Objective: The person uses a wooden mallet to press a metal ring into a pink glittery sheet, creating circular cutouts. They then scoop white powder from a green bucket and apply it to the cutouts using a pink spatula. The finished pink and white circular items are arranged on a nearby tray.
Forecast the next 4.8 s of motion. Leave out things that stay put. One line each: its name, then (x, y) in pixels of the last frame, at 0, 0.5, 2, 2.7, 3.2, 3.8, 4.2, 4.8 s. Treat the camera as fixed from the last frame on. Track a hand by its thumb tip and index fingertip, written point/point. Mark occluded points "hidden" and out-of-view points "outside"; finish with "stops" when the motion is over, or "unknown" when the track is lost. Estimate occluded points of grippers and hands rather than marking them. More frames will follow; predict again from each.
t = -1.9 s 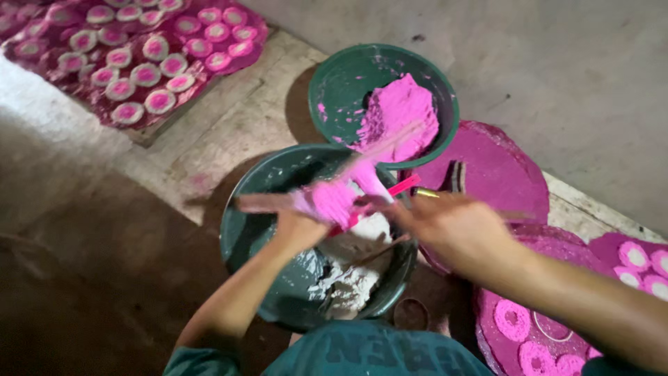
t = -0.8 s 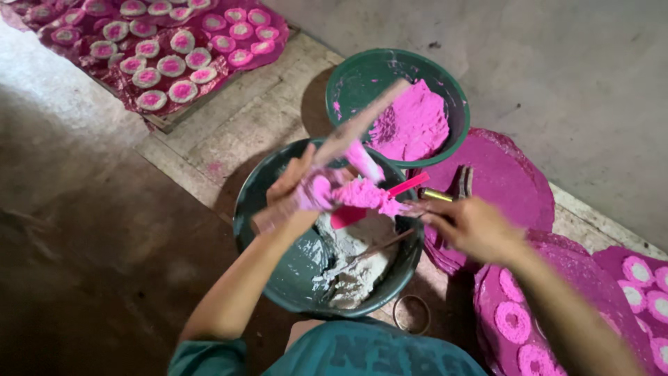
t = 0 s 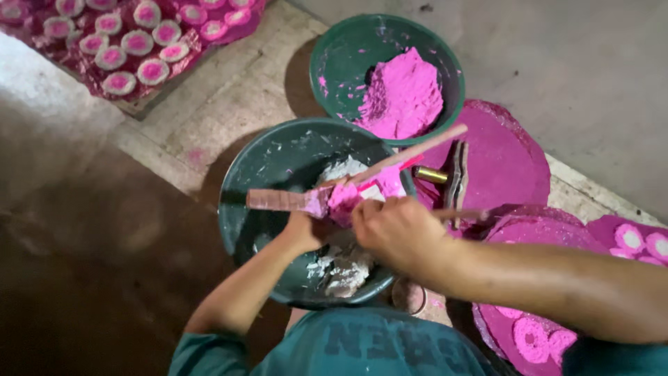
wooden press handle with brass cylinder: (314, 202) (313, 201) (303, 156) (339, 175) (381, 281) (505, 294) outside (615, 352)
wooden press handle with white plunger: (381, 169) (381, 162) (314, 73) (401, 112) (489, 363) (553, 341) outside outside
wooden dough spatula with pink residue: (444, 214) (449, 220) (356, 164) (370, 138) (378, 122) stops
thin white ring: (547, 300) (547, 300) (547, 300) (547, 300) (547, 300) (547, 300) (560, 306) (578, 320)
left hand: (348, 224)/(345, 182) (346, 216)/(349, 180) (331, 159)/(315, 132) (347, 200)/(362, 195) (410, 301)/(427, 272) (521, 315)/(516, 304) (554, 328)/(565, 319) (604, 305)/(594, 285)
right hand: (387, 227)/(382, 213) (382, 219)/(381, 206) (377, 188)/(370, 168) (438, 120)/(435, 67) (466, 366)/(470, 362) outside/(519, 375) outside outside

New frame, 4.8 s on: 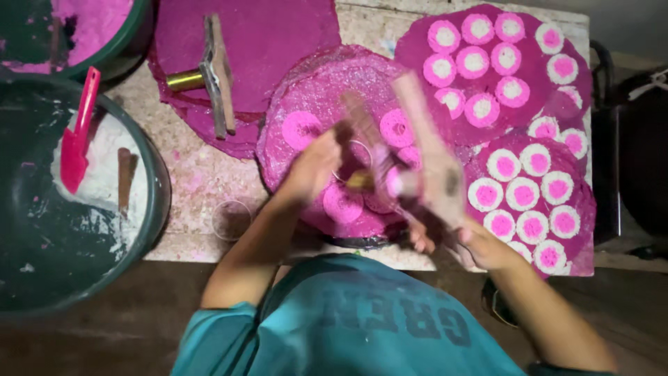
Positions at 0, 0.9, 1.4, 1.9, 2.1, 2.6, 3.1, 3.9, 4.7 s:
wooden press handle with brass cylinder: (381, 175) (335, 162) (329, 163) (314, 144) (334, 157) (461, 177) (471, 172) (437, 167) (441, 182)
wooden press handle with white plunger: (438, 178) (367, 142) (358, 149) (343, 138) (364, 148) (509, 198) (512, 195) (474, 192) (474, 205)
thin white ring: (354, 160) (316, 165) (316, 165) (316, 165) (316, 165) (337, 160) (342, 140) (310, 149) (339, 155)
left hand: (346, 138)/(352, 116) (275, 93)/(289, 91) (275, 101)/(290, 100) (264, 75)/(277, 80) (284, 91)/(293, 89) (352, 190)/(338, 133) (353, 169)/(340, 112) (269, 184)/(233, 161) (336, 180)/(315, 128)
right hand: (460, 233)/(416, 216) (400, 160)/(397, 198) (388, 166)/(401, 207) (367, 161)/(374, 188) (397, 170)/(401, 209) (507, 245)/(468, 226) (505, 238)/(461, 211) (471, 234)/(423, 215) (474, 245)/(442, 230)

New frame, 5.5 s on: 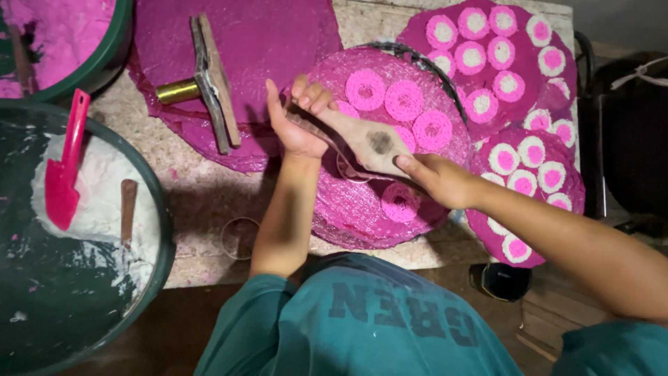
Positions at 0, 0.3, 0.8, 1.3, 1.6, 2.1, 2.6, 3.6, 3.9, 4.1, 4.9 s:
wooden press handle with brass cylinder: (347, 157) (351, 146) (346, 146) (447, 128) (450, 152) (483, 165) (432, 165) outside outside outside outside
wooden press handle with white plunger: (374, 143) (382, 136) (372, 140) (481, 127) (483, 157) (511, 177) (463, 178) (256, 332) outside outside outside
wooden dough spatula with pink residue: (23, 63) (23, 63) (23, 63) (23, 63) (23, 63) (23, 63) (23, 63) (23, 63) (23, 63) (23, 63) (78, 103)
thin white ring: (354, 167) (354, 167) (354, 167) (353, 158) (359, 161) (361, 196) (379, 207) (291, 237) (257, 249) stops
left hand: (268, 85)/(296, 100) (293, 86)/(307, 98) (289, 85)/(303, 97) (360, 173)/(328, 138) (370, 177)/(341, 137) (367, 219)/(341, 170) (394, 224)/(368, 174) (125, 350)/(143, 314) outside/(14, 275) outside outside
right hand: (401, 158)/(407, 178) (408, 153)/(415, 165) (395, 155)/(405, 180) (502, 163)/(467, 183) (491, 194)/(446, 190) (516, 212)/(469, 207) (445, 227)/(447, 216) (271, 332)/(278, 286) outside outside (98, 152)/(83, 141)

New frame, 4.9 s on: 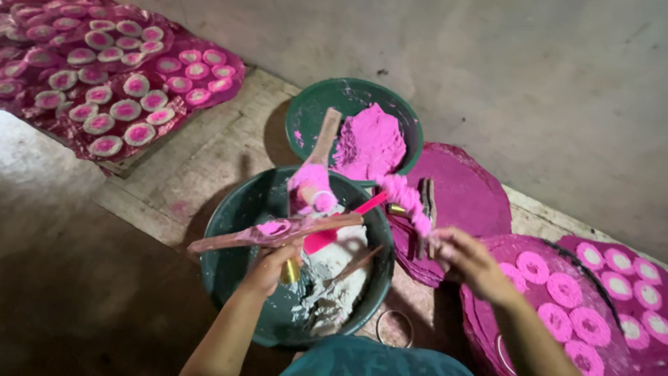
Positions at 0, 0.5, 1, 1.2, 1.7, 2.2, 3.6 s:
wooden press handle with brass cylinder: (277, 233) (292, 248) (276, 276) (270, 265) (281, 256) (284, 261) (270, 236)
wooden press handle with white plunger: (313, 180) (334, 202) (334, 229) (314, 208) (320, 191) (333, 215) (290, 163)
wooden dough spatula with pink residue: (420, 219) (402, 244) (393, 230) (388, 238) (386, 260) (452, 278) (320, 235)
left hand: (295, 249)/(300, 244) (310, 265)/(315, 264) (284, 300)/(292, 295) (284, 288)/(291, 281) (307, 251)/(287, 212) (314, 265)/(312, 242) (299, 223)/(276, 199)
right hand: (441, 251)/(428, 240) (423, 275)/(416, 251) (434, 255)/(411, 231) (418, 258)/(397, 233) (413, 275)/(396, 254) (389, 288)/(380, 271) (352, 262)/(332, 232)

